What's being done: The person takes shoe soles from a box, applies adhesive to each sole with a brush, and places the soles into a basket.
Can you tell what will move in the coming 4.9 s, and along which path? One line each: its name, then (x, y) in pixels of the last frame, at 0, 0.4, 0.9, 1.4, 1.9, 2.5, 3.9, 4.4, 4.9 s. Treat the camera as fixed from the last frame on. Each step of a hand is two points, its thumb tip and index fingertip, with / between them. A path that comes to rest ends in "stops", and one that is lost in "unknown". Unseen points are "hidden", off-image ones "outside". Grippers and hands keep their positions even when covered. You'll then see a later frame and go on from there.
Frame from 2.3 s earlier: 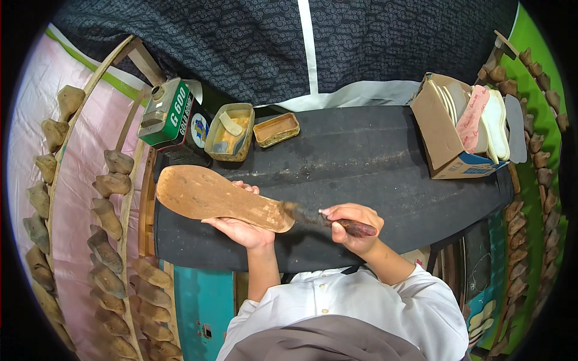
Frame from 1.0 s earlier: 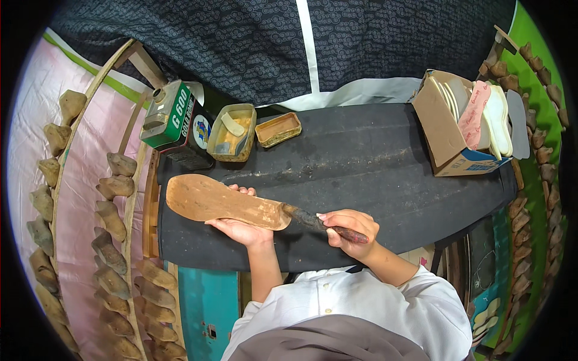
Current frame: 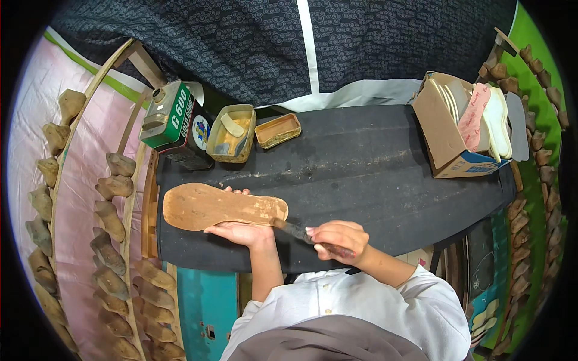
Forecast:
brown shoe sole: (224, 208) (226, 208) (230, 208) (233, 208) (241, 209) (245, 221) (303, 300) outside outside
glue brush with dark red handle: (312, 238) (317, 233) (315, 237) (328, 191) (292, 139) (280, 130) stops
left hand: (201, 233)/(211, 193) (204, 235)/(214, 193) (205, 232)/(217, 191) (211, 232)/(226, 193) (217, 230)/(237, 201) (220, 239)/(245, 211) (314, 326)/(293, 326) outside outside
right hand: (312, 241)/(316, 235) (315, 235)/(319, 228) (314, 241)/(317, 229) (330, 191)/(330, 186) (297, 146)/(293, 137) (287, 140)/(279, 130) (346, 303)/(324, 289) (346, 351)/(320, 358) outside

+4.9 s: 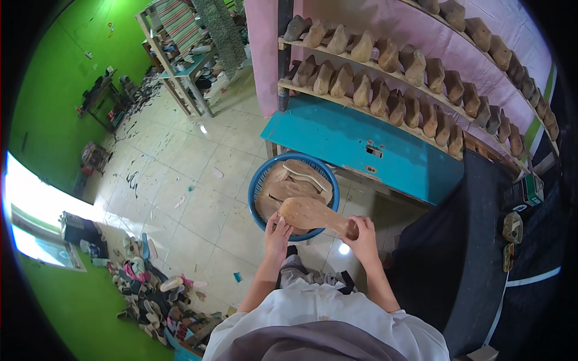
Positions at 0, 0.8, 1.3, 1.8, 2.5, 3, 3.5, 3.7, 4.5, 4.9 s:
brown shoe sole: (318, 216) (295, 188) (296, 192) (296, 189) (298, 187) (298, 187) hidden hidden hidden hidden
left hand: (281, 219)/(280, 213) (278, 186)/(272, 185) (282, 189)/(269, 184) (277, 187)/(264, 178) (337, 212)/(338, 208) (419, 288)/(420, 286) (442, 358)/(446, 359) outside unknown
right hand: (342, 239)/(351, 220) (316, 199)/(322, 184) (311, 203)/(316, 189) (316, 203)/(326, 188) (356, 228)/(362, 227) (421, 329)/(425, 331) outside outside outside outside

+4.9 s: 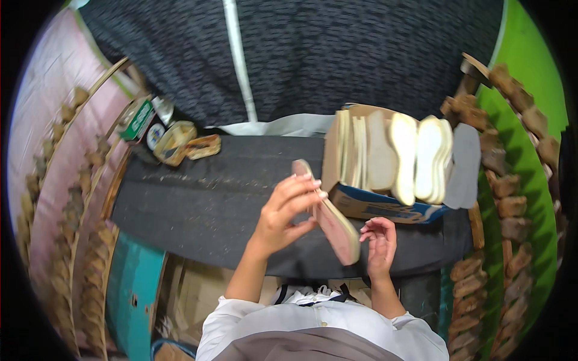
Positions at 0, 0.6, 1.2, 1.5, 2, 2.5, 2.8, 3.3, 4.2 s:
glue brush with dark red handle: (202, 146) (202, 146) (202, 146) (202, 146) (209, 153) (204, 161) (175, 181) (169, 178) (169, 179)
pink shoe sole with red lettering: (326, 213) (255, 215) (186, 203) (193, 204) (194, 205) (188, 203) (185, 203) stops
left hand: (315, 218)/(324, 195) (244, 236)/(215, 214) (184, 205)/(174, 194) (191, 204)/(185, 189) (194, 205)/(188, 192) (188, 207)/(189, 190) (182, 210)/(191, 192) stops
right hand: (378, 238)/(374, 221) (291, 234)/(292, 224) (216, 212)/(218, 203) (203, 162)/(203, 141) (214, 160)/(204, 153) (203, 164)/(201, 159) (171, 184)/(175, 177) (167, 180)/(168, 174) (166, 180)/(167, 175)

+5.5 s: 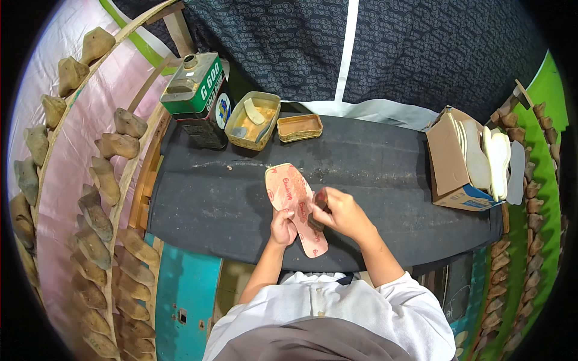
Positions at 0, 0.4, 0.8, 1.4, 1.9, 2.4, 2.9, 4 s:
glue brush with dark red handle: (315, 202) (325, 202) (329, 197) (327, 204) (325, 191) (333, 194) (336, 198) (335, 237)
right hand: (315, 205)/(319, 200) (321, 202)/(324, 198) (325, 199)/(329, 194) (321, 203)/(326, 198) (320, 192)/(324, 187) (330, 191)/(332, 188) (334, 192)/(335, 189) (332, 235)/(335, 232)

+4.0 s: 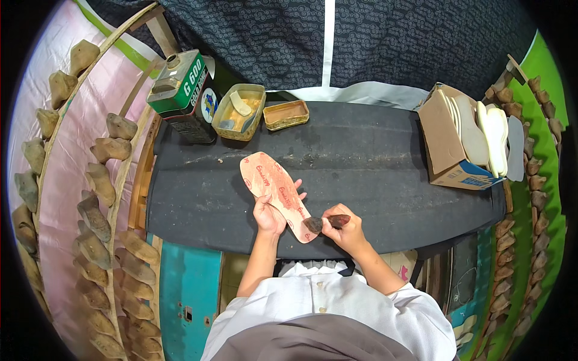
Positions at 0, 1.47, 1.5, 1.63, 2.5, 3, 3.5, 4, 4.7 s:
glue brush with dark red handle: (326, 222) (324, 203) (317, 201) (298, 199) (304, 206) (304, 202) (313, 211) (315, 198) (317, 213)
pink shoe sole with red lettering: (278, 195) (279, 195) (280, 195) (280, 195) (290, 188) (293, 197) (295, 197) (297, 198) (304, 199)
left hand: (270, 197)/(279, 172) (255, 192)/(273, 169) (249, 193)/(272, 168) (245, 192)/(272, 167) (260, 178)/(289, 162) (264, 187)/(289, 174) (265, 187)/(294, 171) (269, 186)/(297, 169) (272, 190)/(305, 173)
right hand: (324, 219)/(327, 217) (319, 205)/(321, 200) (314, 205)/(316, 198) (294, 203)/(297, 194) (297, 206)/(302, 200) (299, 203)/(301, 196) (308, 210)/(309, 204) (307, 206)/(314, 194) (312, 220)/(318, 206)

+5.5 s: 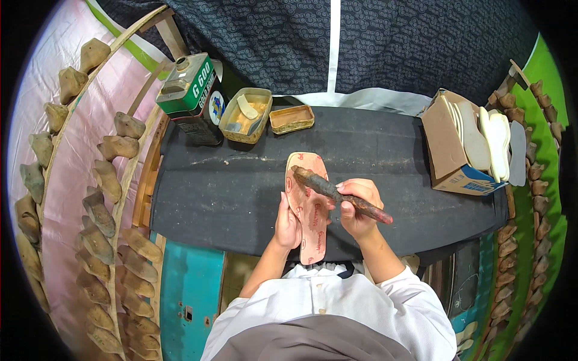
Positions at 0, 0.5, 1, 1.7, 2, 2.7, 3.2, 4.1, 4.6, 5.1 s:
glue brush with dark red handle: (340, 194) (319, 236) (317, 224) (314, 233) (315, 236) (315, 239) (311, 228) (322, 220) (314, 244) (330, 233)
pink shoe sole with red lettering: (310, 206) (283, 192) (278, 190) (263, 184) (257, 181) (255, 182) (268, 188) (271, 189) (266, 187) (259, 187)
left hand: (279, 193)/(313, 179) (248, 186)/(282, 164) (239, 192)/(274, 162) (224, 189)/(253, 155) (218, 191)/(242, 154) (213, 193)/(235, 155) (230, 191)/(260, 159) (238, 189)/(262, 158) (228, 191)/(255, 160) (225, 188)/(248, 159)
right hand: (330, 206)/(338, 192) (314, 235)/(316, 230) (310, 222)/(314, 217) (308, 232)/(310, 227) (308, 237)/(313, 231) (309, 240)/(313, 235) (309, 229)/(311, 228) (313, 219)/(316, 218) (312, 240)/(314, 237) (321, 230)/(324, 229)

